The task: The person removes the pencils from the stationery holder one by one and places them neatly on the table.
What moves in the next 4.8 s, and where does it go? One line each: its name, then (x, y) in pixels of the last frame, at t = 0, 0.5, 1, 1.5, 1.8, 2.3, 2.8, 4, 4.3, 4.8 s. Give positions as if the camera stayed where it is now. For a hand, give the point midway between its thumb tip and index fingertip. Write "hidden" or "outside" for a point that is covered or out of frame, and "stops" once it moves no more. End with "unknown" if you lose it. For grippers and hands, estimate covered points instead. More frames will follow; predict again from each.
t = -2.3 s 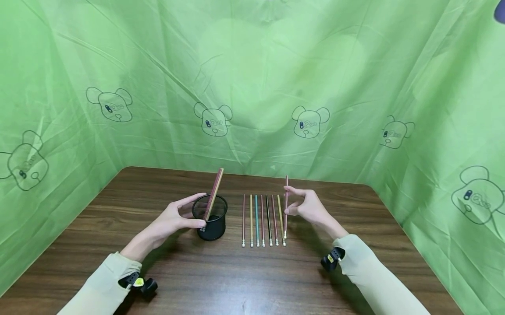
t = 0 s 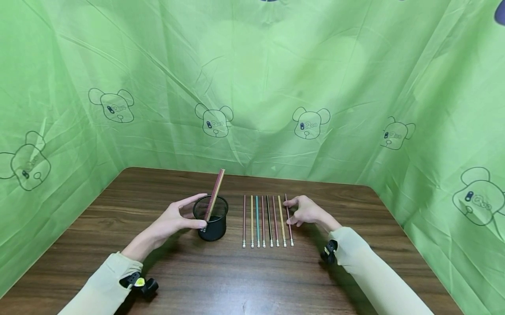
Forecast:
right hand: (285, 215) (285, 216) (285, 217) (287, 213) (285, 207) (255, 206) (226, 202) (207, 197) stops

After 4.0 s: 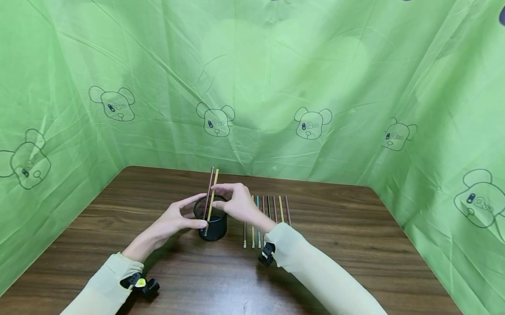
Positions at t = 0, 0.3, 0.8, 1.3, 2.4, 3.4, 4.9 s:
yellow pencil: (212, 201) (211, 201) (212, 202) (215, 199) (228, 187) (236, 172) (290, 206)
right hand: (208, 196) (207, 198) (206, 200) (209, 195) (224, 180) (231, 166) (288, 202)

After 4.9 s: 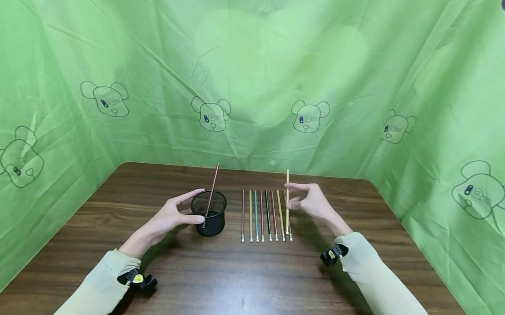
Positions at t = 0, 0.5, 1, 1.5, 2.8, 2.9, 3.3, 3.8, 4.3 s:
yellow pencil: (287, 201) (298, 212) (296, 214) (293, 214) (295, 217) stops
right hand: (286, 197) (296, 207) (294, 210) (291, 210) (292, 212) (292, 211) (290, 205) (264, 204) (236, 197)

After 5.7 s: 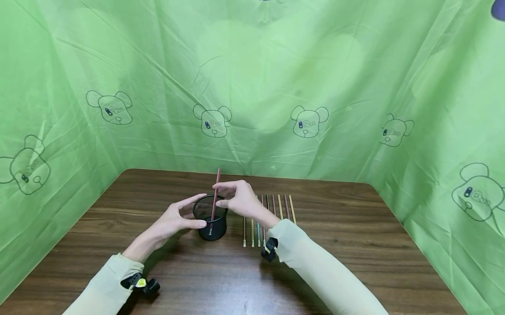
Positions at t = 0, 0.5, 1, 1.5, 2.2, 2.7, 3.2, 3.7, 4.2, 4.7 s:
red pencil: (215, 201) (212, 203) (212, 200) (218, 188) (220, 182) (225, 173) (241, 176) (261, 186) (280, 196) (299, 209)
right hand: (211, 197) (206, 199) (205, 196) (211, 184) (215, 176) (221, 168) (236, 171) (258, 181) (277, 191) (296, 203)

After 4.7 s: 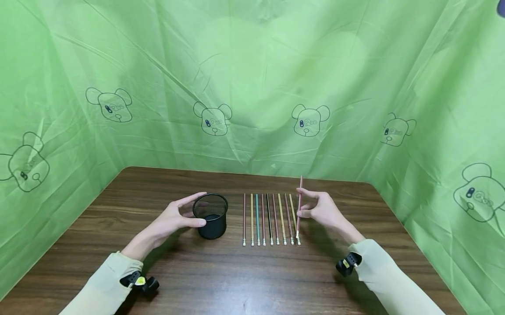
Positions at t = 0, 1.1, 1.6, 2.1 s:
red pencil: (299, 208) (304, 217) stops
right hand: (297, 202) (301, 213) (299, 215) (298, 216)

